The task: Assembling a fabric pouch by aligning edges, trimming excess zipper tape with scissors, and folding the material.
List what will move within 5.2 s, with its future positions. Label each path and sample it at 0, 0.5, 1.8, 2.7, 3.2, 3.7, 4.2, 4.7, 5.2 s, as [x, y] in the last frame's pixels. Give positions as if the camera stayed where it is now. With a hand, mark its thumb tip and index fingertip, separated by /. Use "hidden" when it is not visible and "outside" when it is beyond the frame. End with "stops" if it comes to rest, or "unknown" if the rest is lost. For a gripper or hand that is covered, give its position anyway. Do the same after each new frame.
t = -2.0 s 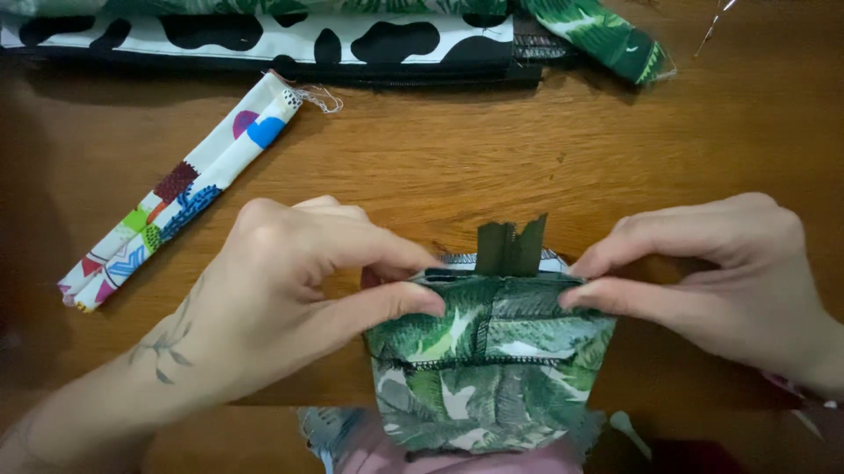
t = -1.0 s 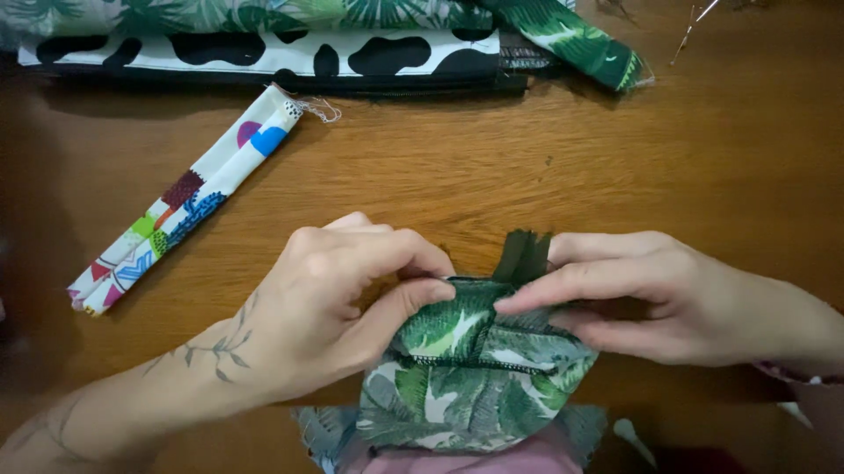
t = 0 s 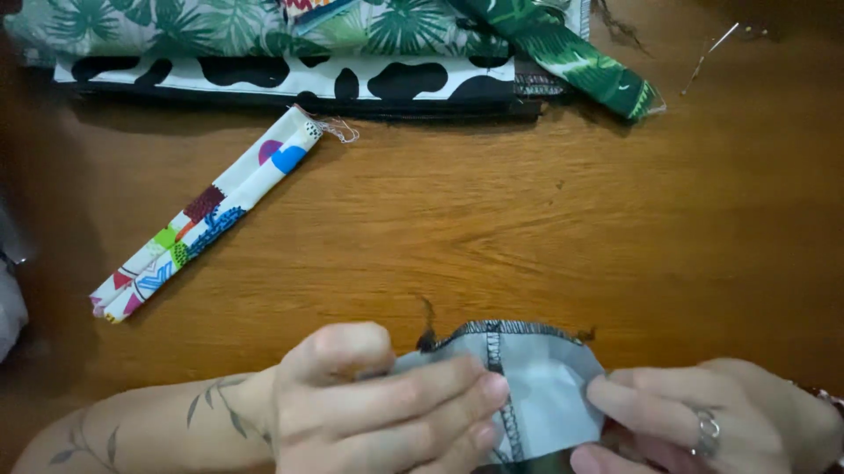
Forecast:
green leaf-print fabric pouch: [527, 392] [498, 378] [475, 375] [456, 389] [462, 374] [462, 370] [441, 348] [449, 355] [456, 375]
dark green zipper tape end: hidden hidden [497, 284] [459, 250] [463, 244] [470, 237] [461, 227] [479, 271] [493, 299]
silver sewing pin: [694, 74] [694, 74] [694, 74] [694, 74] [696, 58] [685, 68] [662, 93] [597, 202] [519, 334]
left hand: [468, 405]/[491, 411] [465, 373]/[442, 387] [497, 332]/[502, 304] [474, 308]/[462, 298] [474, 301]/[461, 294] [477, 296]/[476, 275] [463, 281]/[468, 250] [475, 316]/[475, 282] [487, 334]/[477, 312]
right hand: [609, 444]/[601, 439] [598, 426]/[573, 358] [540, 333]/[537, 320] [779, 42]/[788, 21] [712, 65]/[703, 45] [703, 49]/[717, 49] [698, 89]/[686, 82] [620, 378]/[600, 340] [538, 400]/[528, 362]

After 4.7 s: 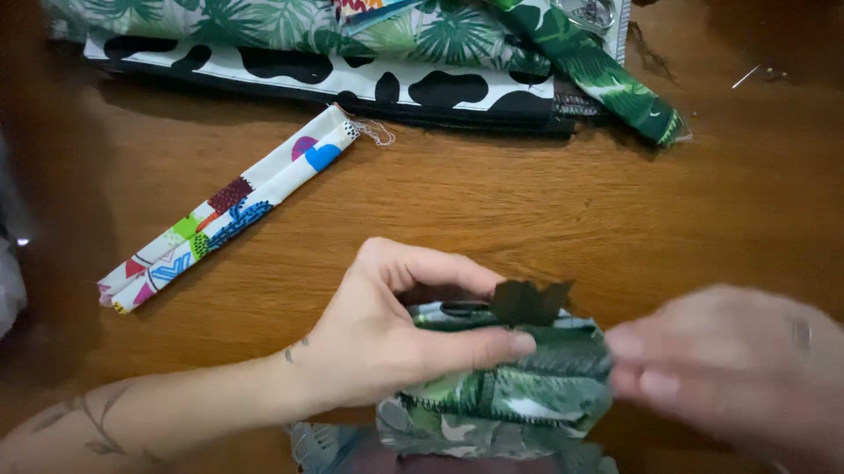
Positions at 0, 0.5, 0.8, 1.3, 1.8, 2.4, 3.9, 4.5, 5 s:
green leaf-print fabric pouch: [498, 384] [499, 403] [500, 409] [502, 397] [487, 412] [524, 398] [526, 386] [494, 388] [509, 411]
dark green zipper tape end: [530, 302] [545, 331] [567, 353] [566, 332] [549, 381] [577, 329] [574, 208] [589, 212] [578, 230]
silver sewing pin: [632, 237] [555, 363] [552, 359] [548, 353] hidden hidden hidden hidden hidden
left hand: [526, 347]/[525, 313] [539, 366]/[527, 343] [527, 369]/[529, 343] [527, 361]/[526, 339] [514, 381]/[532, 384] [514, 360]/[541, 313] [503, 317]/[489, 285] [514, 282]/[504, 281] [563, 305]/[522, 306]
right hand: [651, 413]/[639, 376] [572, 432]/[575, 395] [576, 423]/[573, 400] [553, 379]/[592, 378] [575, 418]/[595, 397] [593, 405]/[607, 333] [617, 292]/[627, 266] [601, 322]/[599, 277] [643, 223]/[621, 207]

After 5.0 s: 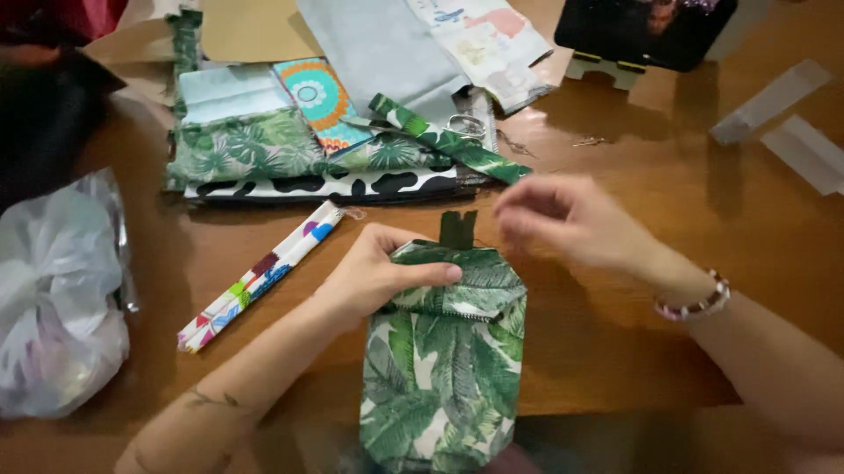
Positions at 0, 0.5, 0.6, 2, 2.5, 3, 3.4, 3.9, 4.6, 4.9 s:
green leaf-print fabric pouch: [442, 353] [433, 350] [429, 350] [427, 341] [422, 342] [432, 344] [433, 346] [429, 333] [450, 331] [453, 333]
silver metal scissors: [448, 128] [447, 119] [445, 120] [605, 331] [616, 332] [595, 324] [542, 327] [513, 314] [514, 331] [516, 336]
dark green zipper tape end: [458, 229] [465, 299] [466, 307] [468, 276] [471, 281] [474, 285] [478, 296] [466, 285] [470, 305] [475, 302]
left hand: [461, 275]/[438, 282] [453, 312]/[448, 298] [452, 316]/[450, 299] [453, 301]/[461, 298] [451, 304]/[458, 301] [455, 310]/[463, 303] [456, 316]/[462, 314] [451, 307]/[459, 292] [457, 310]/[451, 316] [463, 308]/[460, 311]
right hand: [503, 224]/[492, 219] [487, 125]/[478, 133] [484, 128]/[475, 134] [641, 407]/[682, 340] [665, 422]/[712, 329] [637, 419]/[685, 325] [590, 416]/[622, 322] [556, 378]/[589, 311] [548, 392]/[572, 324] [556, 419]/[587, 329]

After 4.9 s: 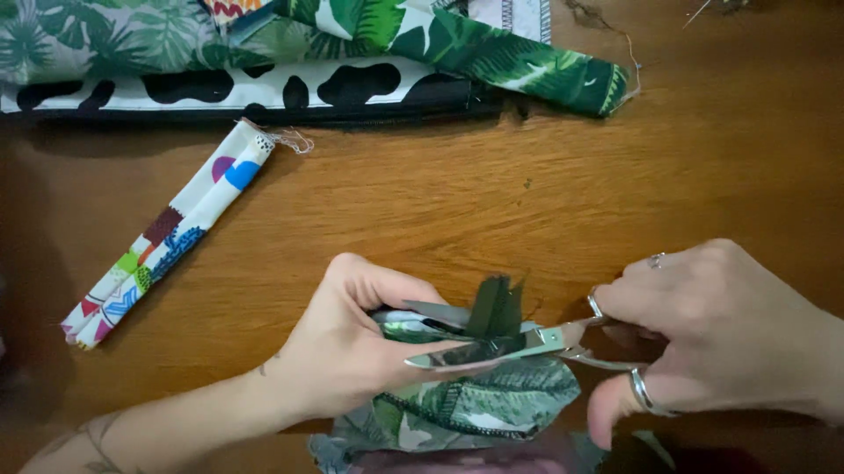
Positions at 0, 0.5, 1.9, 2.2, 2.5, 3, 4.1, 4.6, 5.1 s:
green leaf-print fabric pouch: [464, 398] [462, 402] [465, 421] [464, 418] [491, 415] [504, 420] [497, 415] [499, 420] [480, 422]
silver metal scissors: [547, 340] [548, 338] [569, 353] [572, 359] [572, 366] [568, 372] [574, 374] [560, 367] [560, 362]
dark green zipper tape end: [496, 307] [495, 297] [460, 259] stops
left hand: [482, 355]/[476, 348] [491, 372]/[480, 357] [471, 400]/[500, 348] [481, 383]/[479, 336] [491, 381]/[485, 276] [493, 388]/[472, 206] [476, 389]/[487, 239] [485, 383]/[485, 236] [509, 404]/[497, 241]
right hand: [587, 444]/[652, 336] [575, 410]/[655, 333] [608, 444]/[682, 340] [607, 448]/[686, 341] [604, 462]/[686, 347] [600, 459]/[683, 359] [586, 415]/[685, 364] [579, 460]/[676, 359] [575, 398]/[681, 362]

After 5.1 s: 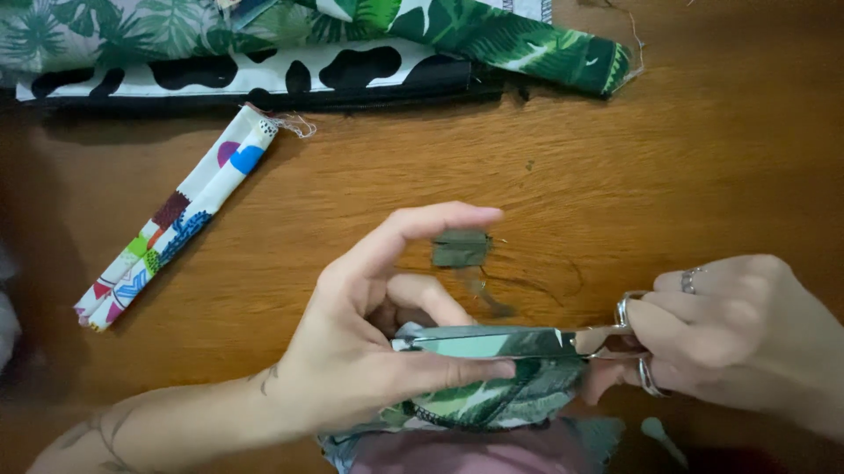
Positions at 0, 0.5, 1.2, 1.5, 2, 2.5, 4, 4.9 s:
green leaf-print fabric pouch: [475, 395] [481, 404] outside outside outside outside [474, 390] [489, 313]
silver metal scissors: [561, 344] [614, 145] outside [472, 27] stops
left hand: [504, 378]/[493, 218] [498, 364]/[496, 234] outside outside outside outside [476, 294]/[451, 205] [451, 282]/[422, 287]
right hand: [577, 383]/[685, 346] [612, 238]/[686, 220] [480, 8]/[485, 9] [527, 380]/[505, 358] [578, 262]/[582, 245] [455, 318]/[501, 167] [512, 297]/[522, 254] [524, 310]/[519, 298]

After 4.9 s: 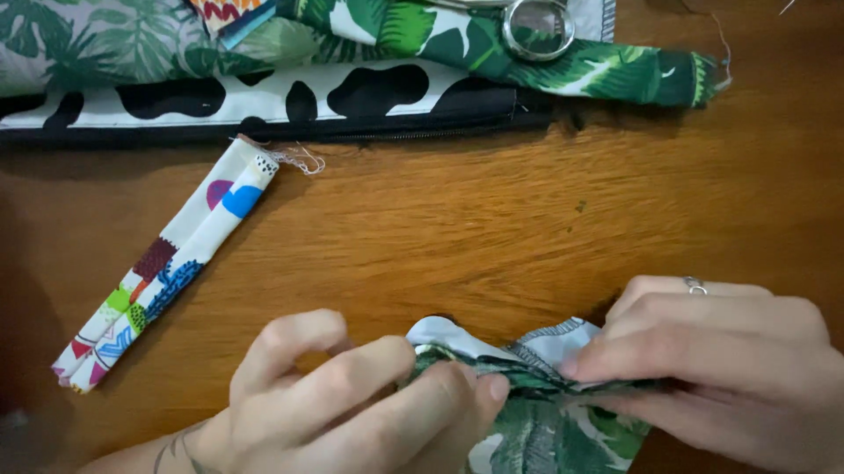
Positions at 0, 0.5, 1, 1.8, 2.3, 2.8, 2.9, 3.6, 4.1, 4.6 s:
green leaf-print fabric pouch: [541, 408] [530, 431] [499, 433] outside outside outside outside outside outside outside
left hand: [495, 372]/[464, 384] [475, 393]/[474, 415] [396, 412]/[460, 375] [433, 458]/[479, 406] [449, 396]/[435, 422] outside/[483, 407] outside/[491, 392] [492, 454]/[490, 429] [525, 461]/[503, 413] outside/[504, 374]
right hand: [577, 395]/[569, 378] [561, 429]/[562, 398] [559, 408]/[553, 380] [580, 426]/[565, 425] [561, 437]/[539, 424] [558, 430]/[548, 404] [557, 434]/[550, 410] [532, 441]/[549, 414] [527, 441]/[545, 431] [534, 432]/[557, 418]

